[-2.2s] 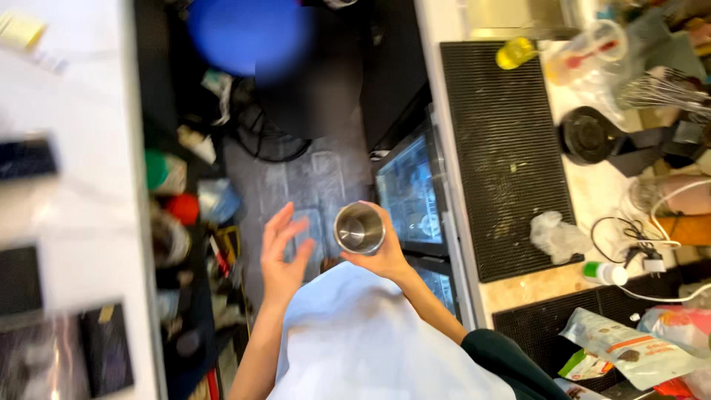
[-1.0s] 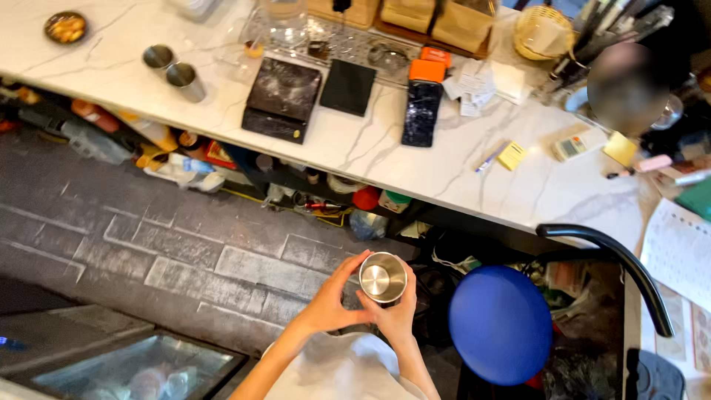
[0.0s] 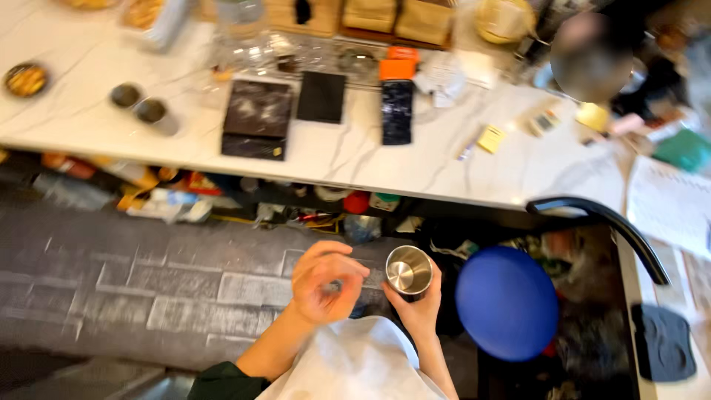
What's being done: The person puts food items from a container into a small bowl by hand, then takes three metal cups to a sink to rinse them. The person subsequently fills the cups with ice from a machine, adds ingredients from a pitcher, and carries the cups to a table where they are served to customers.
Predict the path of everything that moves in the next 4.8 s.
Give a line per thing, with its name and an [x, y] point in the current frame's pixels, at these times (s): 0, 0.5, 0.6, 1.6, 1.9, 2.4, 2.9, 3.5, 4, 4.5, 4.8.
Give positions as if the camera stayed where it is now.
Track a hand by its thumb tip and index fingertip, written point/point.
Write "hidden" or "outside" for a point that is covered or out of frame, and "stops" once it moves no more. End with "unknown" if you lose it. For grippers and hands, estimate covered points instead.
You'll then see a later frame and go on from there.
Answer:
stainless steel cup: [408, 271] [506, 355] [526, 382] outside outside outside [580, 390] [597, 388] [593, 382] [590, 381] outside
left hand: [361, 270]/[322, 250] [484, 384]/[535, 330] outside/[567, 367] outside outside outside outside outside outside outside outside
right hand: [384, 286]/[421, 257] [463, 338]/[519, 351] [483, 361]/[546, 382] outside outside outside outside/[563, 372] outside/[587, 371] outside/[582, 361] outside/[578, 366] outside/[549, 394]

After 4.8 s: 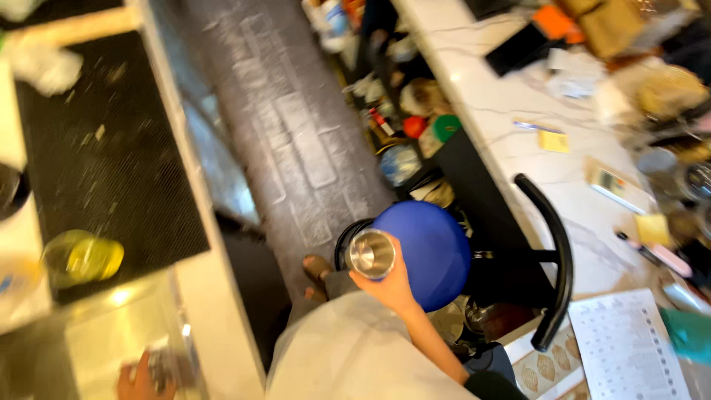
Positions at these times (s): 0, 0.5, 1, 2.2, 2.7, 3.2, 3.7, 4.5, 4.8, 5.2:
stainless steel cup: [371, 254] [276, 305] [289, 297] [406, 264] [396, 264] [353, 267] [328, 285] [305, 296] [296, 298] [294, 296]
steel sliding ice bin lid: [124, 358] [130, 398] outside hidden hidden outside stops
left hand: [184, 355]/[157, 324] [179, 388]/[157, 370] outside [366, 252]/[368, 239] [328, 258]/[325, 256] [155, 315]/[155, 309] [235, 272]/[241, 275] [135, 337]/[146, 331] [169, 345]/[169, 349] [190, 337]/[177, 339]
right hand: [354, 272]/[377, 236] [272, 335]/[267, 286] [284, 326]/[282, 276] [382, 279]/[414, 248] [370, 281]/[403, 246] [333, 291]/[358, 247] [311, 312]/[330, 260] [288, 324]/[301, 270] [283, 325]/[293, 273] [283, 322]/[288, 273]

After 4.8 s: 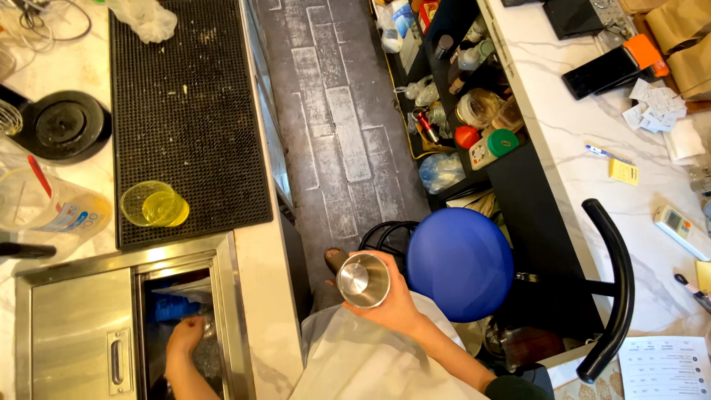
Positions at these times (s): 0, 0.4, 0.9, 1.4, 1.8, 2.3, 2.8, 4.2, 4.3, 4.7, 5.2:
stainless steel cup: [363, 280] [359, 278] [354, 280] [354, 278] [357, 276] [355, 277] [318, 268] [275, 259] stops
metal ice scoop: hidden hidden [209, 323] [197, 334] [187, 332] [224, 324] [210, 319] [224, 294] stops
left hand: [205, 309]/[201, 313] [222, 306]/[208, 306] [215, 322]/[195, 321] [190, 338]/[185, 342] [169, 338]/[163, 345] [213, 328]/[211, 327] [202, 334]/[201, 336] [207, 298]/[207, 309] [206, 300]/[205, 312] [205, 302]/[204, 313] [205, 298]/[205, 302]
right hand: [346, 304]/[363, 255] [343, 302]/[357, 254] [342, 305]/[352, 260] [343, 304]/[351, 260] [346, 301]/[354, 257] [343, 303]/[350, 256] [312, 295]/[313, 250] [278, 278]/[272, 239] stops

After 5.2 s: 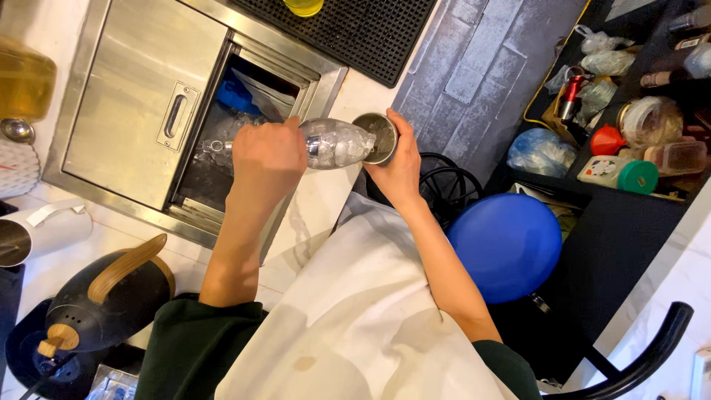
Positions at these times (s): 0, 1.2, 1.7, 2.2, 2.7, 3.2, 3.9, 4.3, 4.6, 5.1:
stainless steel cup: [374, 139] outside outside outside outside outside hidden hidden hidden hidden
metal ice scoop: [331, 144] outside outside outside outside outside outside [522, 88] [278, 136] [255, 162]
left hand: [299, 128]/[295, 130] outside outside outside outside outside outside [545, 95]/[540, 111] [286, 158]/[268, 153] [253, 168]/[239, 165]
right hand: [362, 154]/[392, 114] outside outside outside outside outside [684, 15]/[671, 50] [495, 30]/[475, 39] [444, 53]/[426, 57] [348, 124]/[334, 117]

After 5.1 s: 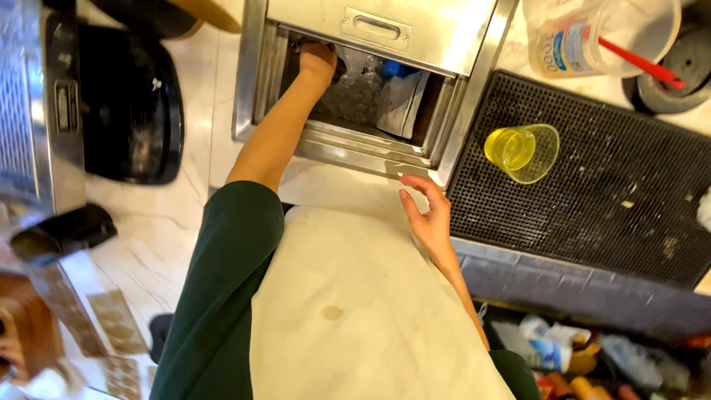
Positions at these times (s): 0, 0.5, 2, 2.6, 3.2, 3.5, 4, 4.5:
steel sliding ice bin lid: [380, 20] [380, 20] [380, 20] [380, 20] [380, 20] [380, 20] outside [345, 87]
metal ice scoop: [331, 64] [356, 81] [370, 102] [347, 93] [356, 66] [357, 69] [398, 84] hidden
left hand: [324, 64]/[324, 45] [352, 61]/[356, 36] [345, 88]/[355, 75] [325, 75]/[335, 64] [346, 56]/[356, 47] [343, 50]/[344, 38] [394, 71]/[404, 52] [365, 158]/[357, 138]
right hand: [402, 191]/[406, 176] [400, 191]/[408, 178] [452, 217]/[460, 209] [455, 225]/[464, 218] [454, 229]/[464, 222] [455, 234]/[464, 228] [463, 239]/[473, 234] [490, 267]/[500, 261]

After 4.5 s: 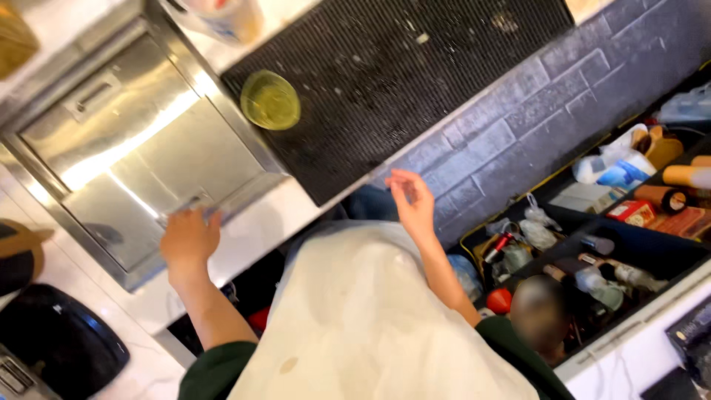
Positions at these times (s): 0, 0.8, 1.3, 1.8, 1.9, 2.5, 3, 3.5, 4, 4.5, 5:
left hand: [220, 215]/[206, 208] [662, 222]/[666, 211] outside outside outside outside outside outside outside outside outside
right hand: [394, 185]/[395, 173] [613, 248]/[610, 253] outside outside outside outside outside outside outside outside outside

